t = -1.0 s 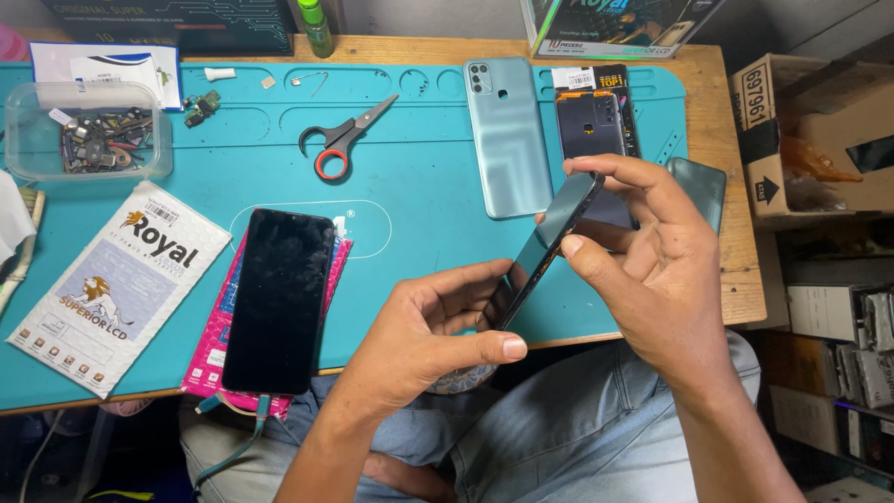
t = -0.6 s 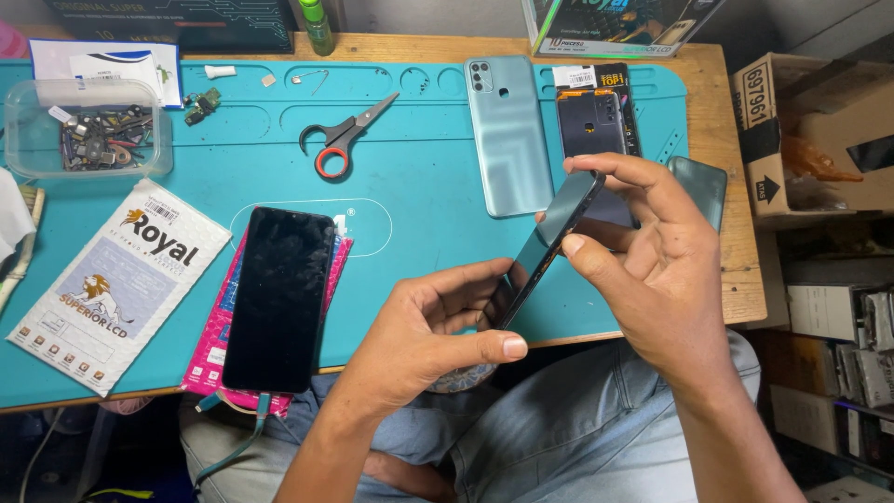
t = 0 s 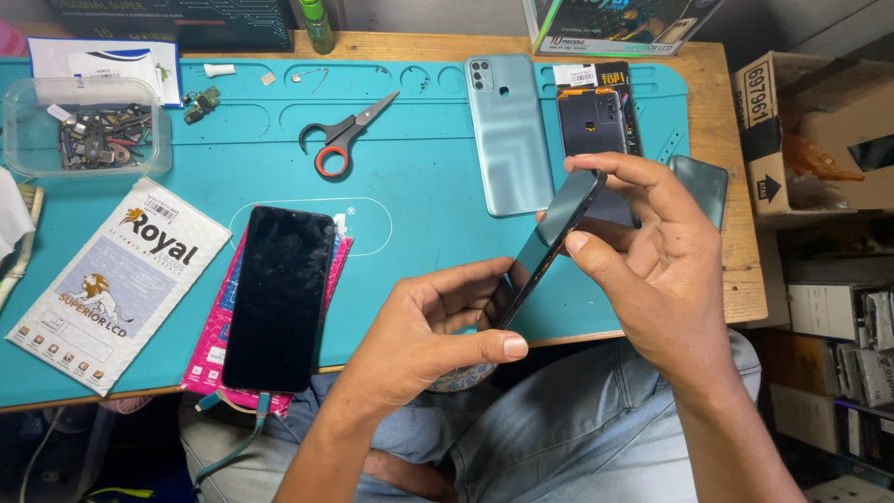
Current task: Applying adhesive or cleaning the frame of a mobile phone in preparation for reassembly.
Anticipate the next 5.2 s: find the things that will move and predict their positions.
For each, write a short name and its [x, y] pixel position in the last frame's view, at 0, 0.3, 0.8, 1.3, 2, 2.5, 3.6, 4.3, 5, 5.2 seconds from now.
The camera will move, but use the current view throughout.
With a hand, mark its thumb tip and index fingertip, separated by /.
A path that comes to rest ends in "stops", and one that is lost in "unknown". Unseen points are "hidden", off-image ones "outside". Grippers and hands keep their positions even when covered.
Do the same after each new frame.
black phone without back cover: [548, 250] [547, 250] [546, 249] [543, 246] [552, 244] [545, 263] [544, 261] [540, 260] [537, 263] [535, 277]
left hand: [520, 347]/[515, 263] [520, 348]/[516, 263] [518, 347]/[515, 265] [517, 344]/[514, 262] [556, 340]/[542, 266] [504, 253]/[512, 251] [503, 247]/[507, 254] [497, 249]/[503, 259] [497, 250]/[504, 257] [502, 250]/[510, 257]
right hand: [573, 233]/[579, 166] [572, 234]/[578, 167] [571, 233]/[578, 167] [566, 240]/[579, 155] [529, 302]/[536, 199] [523, 325]/[550, 188] [522, 328]/[549, 185] [521, 328]/[550, 185] [521, 330]/[544, 187] [519, 335]/[538, 199]

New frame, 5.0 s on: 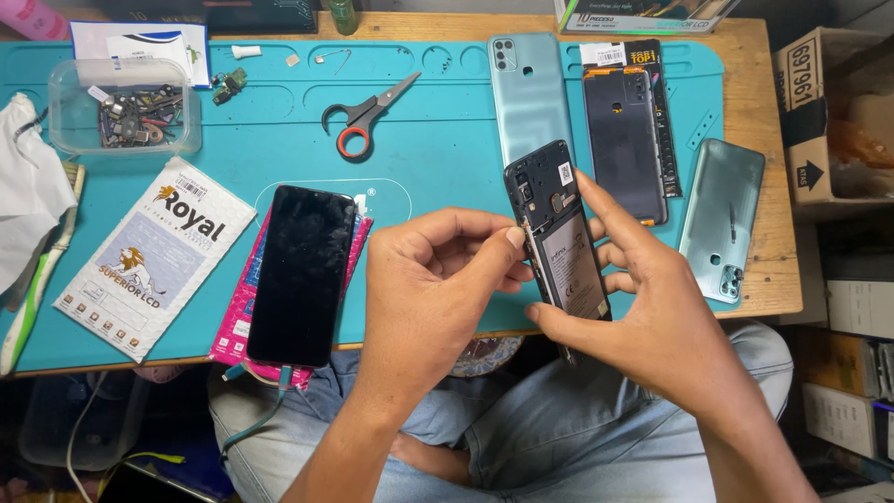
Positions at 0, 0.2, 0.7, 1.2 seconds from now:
black phone without back cover: [559, 245] [556, 258] [554, 269] [595, 240]
left hand: [518, 229]/[525, 237] [524, 229]/[531, 237] [527, 232]/[534, 237] [489, 241]/[493, 250]
right hand: [540, 312]/[568, 169] [538, 317]/[562, 182] [543, 319]/[545, 201] [566, 295]/[619, 173]

